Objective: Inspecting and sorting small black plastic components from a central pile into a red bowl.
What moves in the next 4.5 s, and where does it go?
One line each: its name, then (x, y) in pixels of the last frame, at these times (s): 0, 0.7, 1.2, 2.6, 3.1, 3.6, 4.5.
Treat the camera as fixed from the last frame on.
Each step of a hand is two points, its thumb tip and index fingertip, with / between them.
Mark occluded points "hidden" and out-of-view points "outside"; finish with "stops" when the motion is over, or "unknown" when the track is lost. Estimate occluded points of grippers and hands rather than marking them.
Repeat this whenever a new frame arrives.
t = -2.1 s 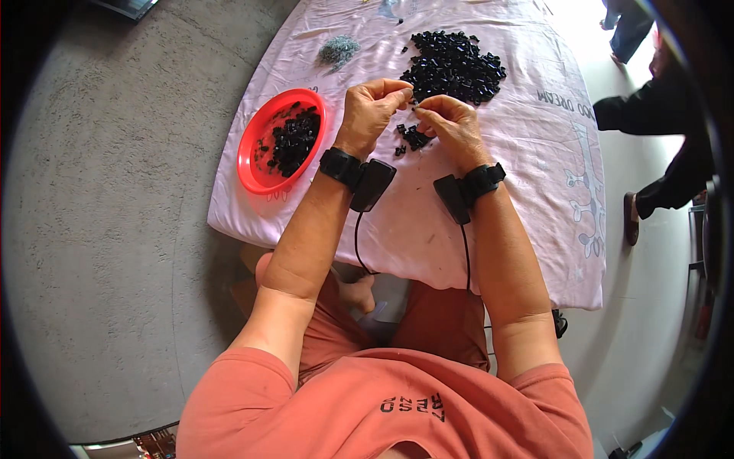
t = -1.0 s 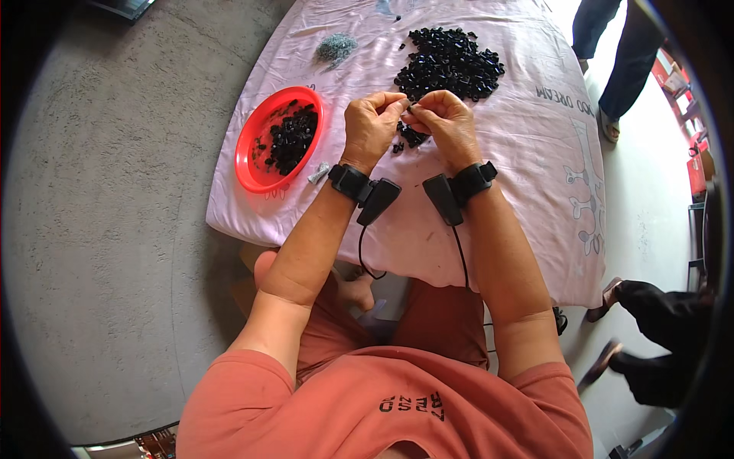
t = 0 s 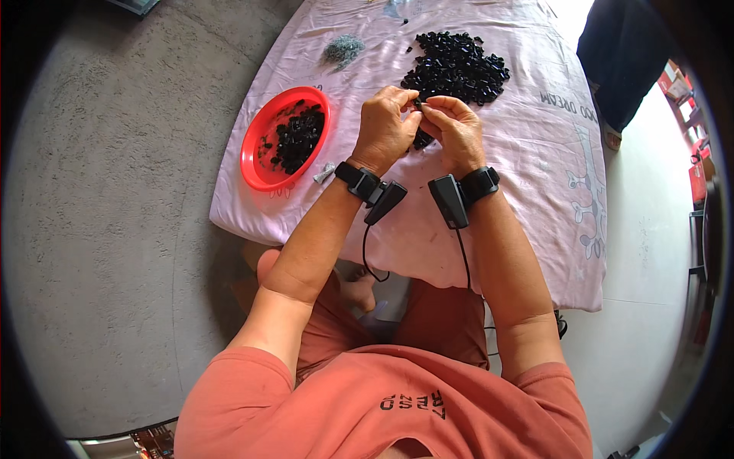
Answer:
small black plastic component: (419, 103) (410, 106) (412, 112) (414, 115) (407, 108) (359, 105) hidden
left hand: (415, 113)/(416, 94) (406, 109)/(405, 105) (410, 116)/(411, 104) (413, 122)/(416, 106) (404, 114)/(406, 106) (361, 109)/(359, 102) (394, 123)/(399, 119)
right hand: (426, 105)/(428, 100) (419, 107)/(414, 102) (422, 108)/(419, 103) (421, 110)/(412, 98) (411, 113)/(403, 101) (434, 97)/(430, 83) (464, 89)/(460, 84)

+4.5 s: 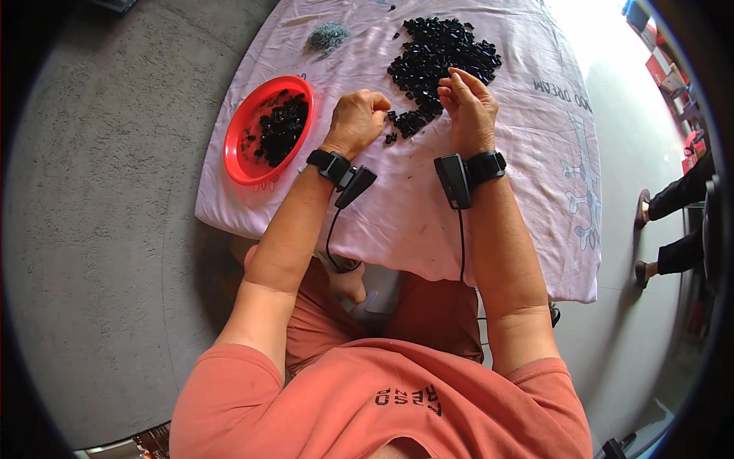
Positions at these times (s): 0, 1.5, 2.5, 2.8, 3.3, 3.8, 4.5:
small black plastic component: (391, 115) hidden (406, 96) (403, 95) hidden hidden (408, 95)
left hand: (382, 111)/(386, 107) (378, 97)/(381, 95) (403, 91)/(409, 92) (395, 88)/(401, 87) (376, 125)/(384, 122) (393, 113)/(393, 110) (402, 98)/(405, 90)
right hand: (455, 76)/(450, 70) (448, 79)/(442, 74) (411, 93)/(406, 89) (416, 88)/(412, 87) (428, 86)/(424, 83) (424, 87)/(419, 83) (415, 89)/(409, 89)

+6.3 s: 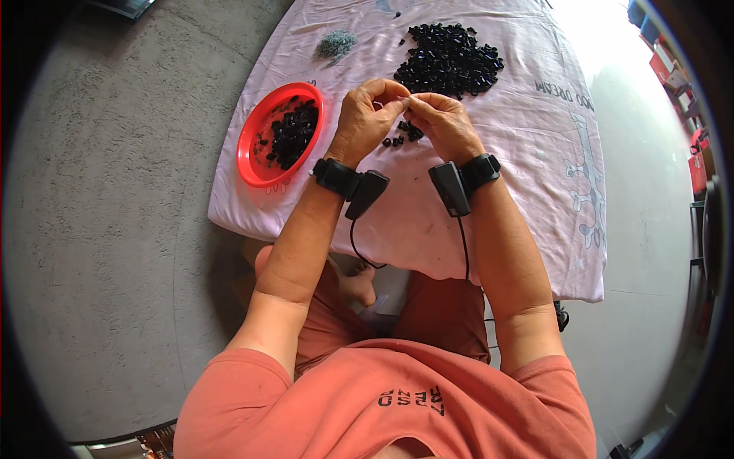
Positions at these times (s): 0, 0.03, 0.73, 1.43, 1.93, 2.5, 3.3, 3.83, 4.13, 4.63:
small black plastic component: (387, 142) (387, 142) (387, 142) (387, 142) (387, 142) (387, 142) (387, 142) (379, 121) (391, 98) (391, 101)
left hand: (404, 100)/(405, 95) (403, 100)/(405, 96) (388, 118)/(390, 114) (395, 98)/(399, 94) (402, 94)/(404, 92) (402, 92)/(406, 91) (379, 104)/(382, 101) (381, 124)/(384, 115) (387, 97)/(390, 90) (386, 98)/(392, 92)
right hand: (412, 98)/(404, 99) (412, 99)/(404, 100) (427, 90)/(421, 90) (417, 99)/(409, 96) (411, 103)/(402, 100) (410, 102)/(402, 99) (413, 96)/(405, 99) (407, 102)/(400, 105) (402, 106)/(395, 110) (402, 106)/(394, 110)

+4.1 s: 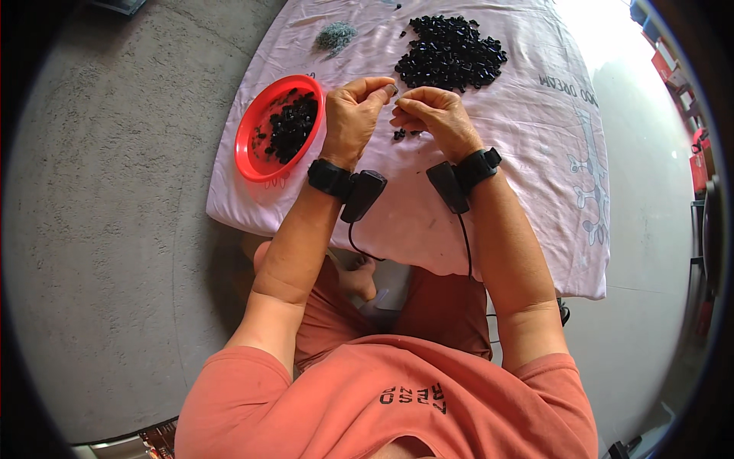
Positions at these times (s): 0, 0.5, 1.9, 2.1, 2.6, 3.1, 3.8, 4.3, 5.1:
small black plastic component: (392, 91) (392, 93) (389, 103) (393, 102) (391, 104) (393, 104) (375, 104) hidden hidden
left hand: (388, 90)/(391, 82) (387, 90)/(393, 84) (385, 100)/(391, 95) (387, 102)/(393, 97) (384, 101)/(389, 96) (392, 111)/(390, 100) (381, 112)/(375, 97) (302, 113)/(296, 103) (401, 132)/(398, 124)
right hand: (404, 98)/(396, 102) (403, 99)/(395, 103) (397, 105)/(391, 108) (398, 104)/(392, 106) (400, 107)/(392, 104) (403, 104)/(404, 101) (425, 86)/(415, 78) (449, 78)/(441, 71) (455, 79)/(449, 71)

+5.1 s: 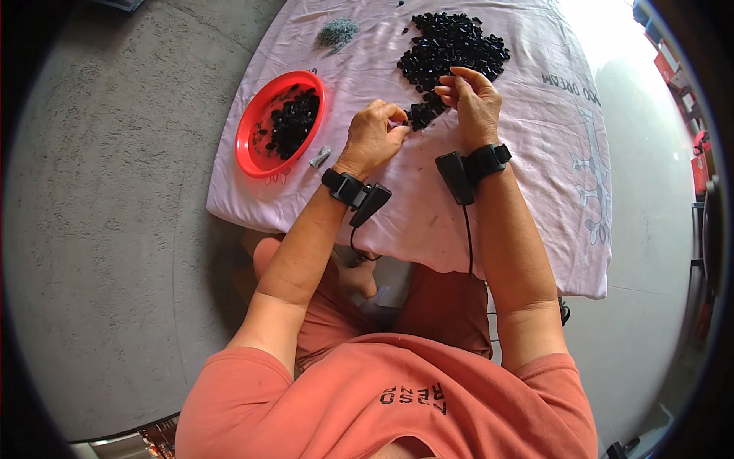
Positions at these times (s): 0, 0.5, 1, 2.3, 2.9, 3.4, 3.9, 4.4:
small black plastic component: (405, 123) (403, 101) hidden (411, 88) hidden hidden hidden hidden
small black plastic component: hidden hidden hidden hidden hidden (428, 115) (410, 87) (411, 77)
left hand: (403, 128)/(400, 120) (401, 106)/(401, 98) (390, 103)/(392, 99) (408, 84)/(410, 79) (415, 109)/(415, 102) (422, 120)/(421, 112) (409, 92)/(410, 90) (405, 78)/(410, 75)
right hand: (458, 76)/(451, 68) (441, 76)/(435, 73) (428, 80)/(422, 79) (416, 92)/(410, 91) (440, 75)/(434, 76) (438, 76)/(431, 76) (428, 82)/(421, 82) (421, 83)/(413, 84)

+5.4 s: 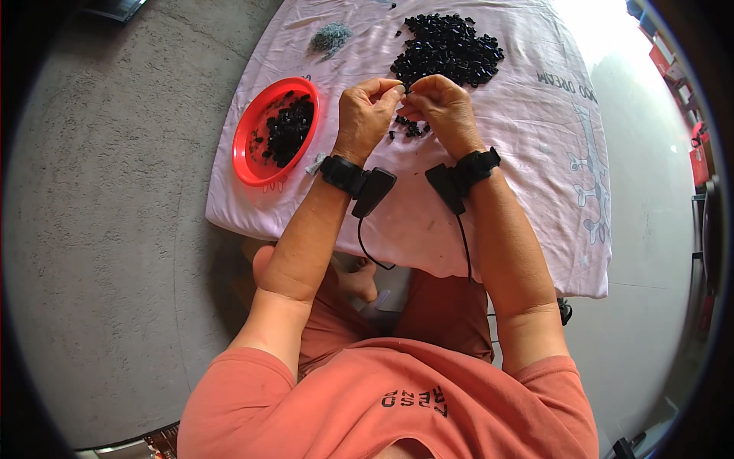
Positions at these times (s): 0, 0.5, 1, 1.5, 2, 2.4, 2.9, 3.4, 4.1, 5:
small black plastic component: (406, 91) (404, 92) (398, 99) (397, 100) (396, 98) (288, 123) hidden hidden hidden hidden
small black plastic component: (392, 134) (392, 134) (392, 134) (392, 134) (392, 134) (392, 134) (392, 134) (392, 130) hidden (412, 86)
left hand: (402, 89)/(401, 88) (397, 97)/(397, 90) (401, 112)/(396, 96) (399, 110)/(394, 97) (398, 107)/(392, 98) (298, 120)/(292, 124) (307, 114)/(308, 115) (389, 133)/(386, 129) (379, 104)/(381, 102) (402, 89)/(406, 84)
right hand: (410, 95)/(409, 88) (406, 97)/(400, 85) (404, 101)/(398, 92) (404, 97)/(397, 89) (406, 95)/(391, 89) (438, 73)/(427, 69) (434, 77)/(425, 72) (422, 86)/(417, 82) (426, 81)/(419, 76) (426, 83)/(411, 83)

